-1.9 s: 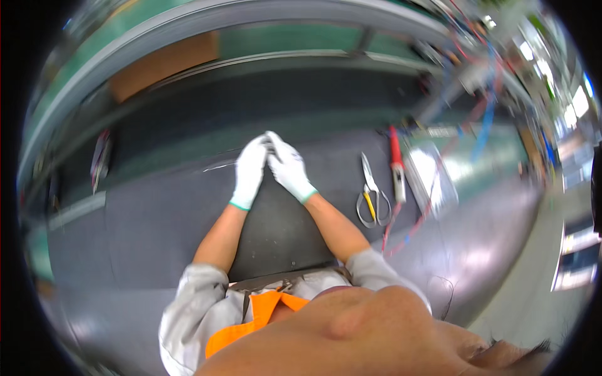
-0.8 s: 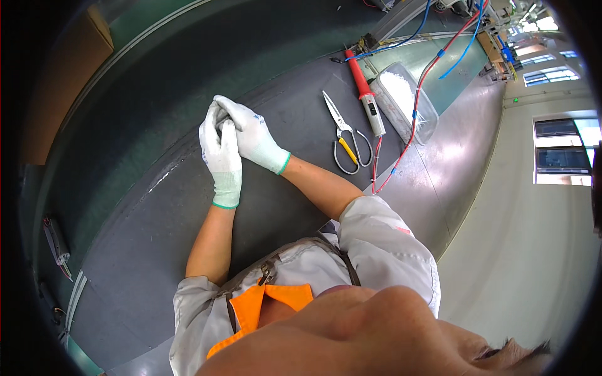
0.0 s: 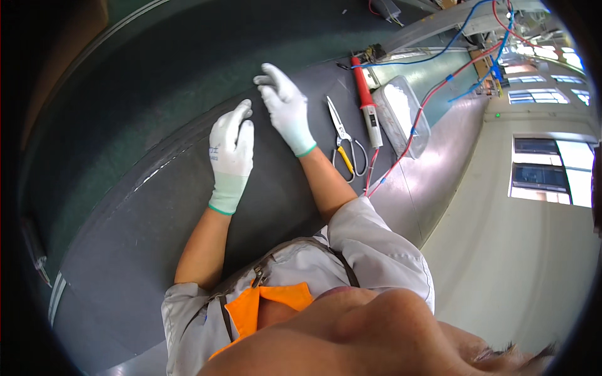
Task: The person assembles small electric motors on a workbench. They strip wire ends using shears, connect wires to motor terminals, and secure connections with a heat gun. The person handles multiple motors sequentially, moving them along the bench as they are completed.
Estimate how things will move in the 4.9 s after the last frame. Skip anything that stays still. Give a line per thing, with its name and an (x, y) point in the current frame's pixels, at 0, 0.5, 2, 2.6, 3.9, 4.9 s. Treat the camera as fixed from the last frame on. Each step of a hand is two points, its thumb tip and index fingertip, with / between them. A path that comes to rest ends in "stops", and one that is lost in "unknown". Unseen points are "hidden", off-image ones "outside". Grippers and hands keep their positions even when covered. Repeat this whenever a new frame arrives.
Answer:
right hand: (266, 89)/(267, 67) (262, 92)/(259, 70) (259, 98)/(255, 76) stops

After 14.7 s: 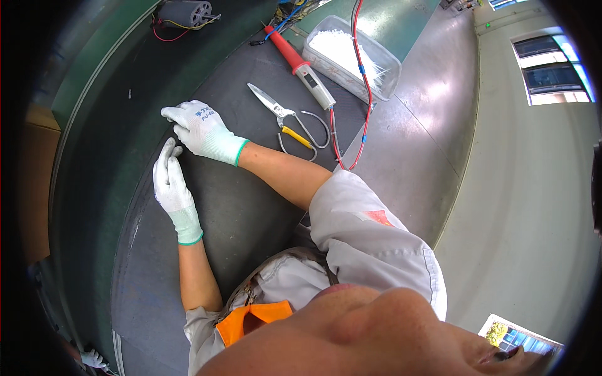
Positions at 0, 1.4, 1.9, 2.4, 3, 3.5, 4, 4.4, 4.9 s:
gray cylindrical motor with wires: (185, 13) (185, 13) (185, 13) (185, 13) (148, 43) (149, 45) (146, 46) (136, 61) (136, 61)
blue test lead with clip: (284, 21) (284, 21) (284, 21) (284, 21) (284, 21) (284, 21) (284, 21) (284, 21) (214, 50)
left hand: (169, 159)/(171, 142) (170, 159)/(172, 142) (171, 158)/(172, 141) (177, 155)/(176, 140) (182, 147)/(173, 132) (128, 116)/(112, 110) (130, 92)/(128, 88) (136, 98)/(150, 85) (124, 104)/(142, 89)
right hand: (179, 125)/(168, 114) (179, 126)/(168, 114) (180, 126)/(169, 114) (183, 120)/(170, 106) (189, 42)/(181, 13) (181, 50)/(180, 18) (172, 51)/(170, 27) (255, 40)/(267, 26) (196, 88)/(200, 90)

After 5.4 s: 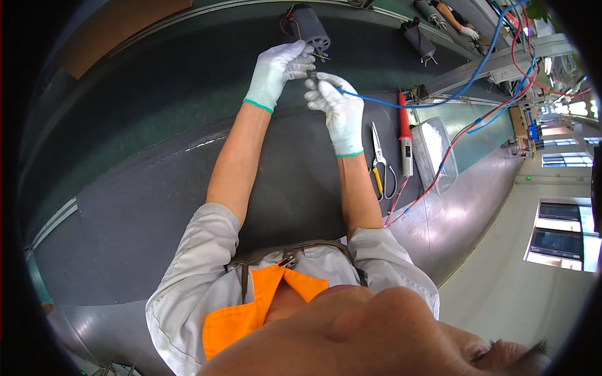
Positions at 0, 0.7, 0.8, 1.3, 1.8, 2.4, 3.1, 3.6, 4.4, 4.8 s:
gray cylindrical motor with wires: (309, 28) (302, 27) (302, 27) (302, 28) (299, 30) (292, 29) (286, 28) (279, 28) (271, 31) (251, 33)
blue test lead with clip: (419, 106) (422, 101) (422, 102) (413, 94) (376, 89) (384, 82) (388, 82) (397, 81) (405, 83) (470, 95)
red and gray test probe: (405, 134) (405, 134) (405, 134) (405, 134) (405, 135) (359, 94) (364, 76) (347, 79) (399, 134) (399, 134)
left hand: (300, 42)/(308, 49) (302, 42)/(309, 48) (302, 42)/(309, 49) (297, 43)/(307, 48) (272, 35)/(284, 38) (261, 32)/(273, 36) (259, 31)/(271, 33) (259, 31)/(270, 32) (249, 48)/(259, 60) (208, 65)/(197, 58)
right hand: (323, 83)/(316, 77) (324, 73)/(319, 67) (324, 74)/(319, 67) (318, 66)/(315, 60) (399, 137)/(410, 133) (377, 110)/(375, 95) (380, 87)/(375, 76) (361, 86)/(361, 81) (334, 103)/(332, 77) (303, 132)/(295, 119)

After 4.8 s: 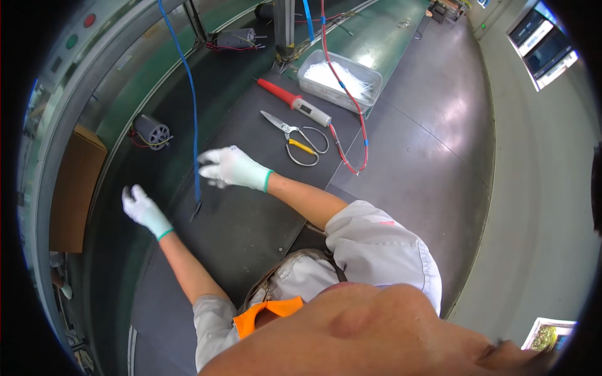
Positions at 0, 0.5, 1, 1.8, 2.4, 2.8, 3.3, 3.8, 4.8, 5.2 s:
gray cylindrical motor with wires: (235, 39) (235, 39) (234, 44) (204, 80) (188, 90) (182, 93) (183, 90) (182, 91) stops
blue test lead with clip: (195, 108) (195, 108) (195, 108) (195, 108) (195, 108) (272, 14) (241, 79) (250, 62) (255, 58) (259, 55)
left hand: (136, 184)/(129, 184) (198, 163)/(195, 152) (203, 162)/(200, 152) (204, 97)/(193, 102) (189, 113)/(200, 108) (193, 111)/(206, 107) (196, 105)/(206, 104) (199, 101)/(209, 100) (198, 96)/(208, 96) (197, 97)/(208, 95)
right hand: (202, 173)/(196, 169) (206, 131)/(199, 129) (257, 53)/(250, 32) (220, 93)/(225, 75) (229, 107)/(231, 88) (276, 53)/(273, 52) (225, 146)/(219, 146) (225, 103)/(220, 103) (224, 102)/(219, 101) (220, 99)/(214, 99)

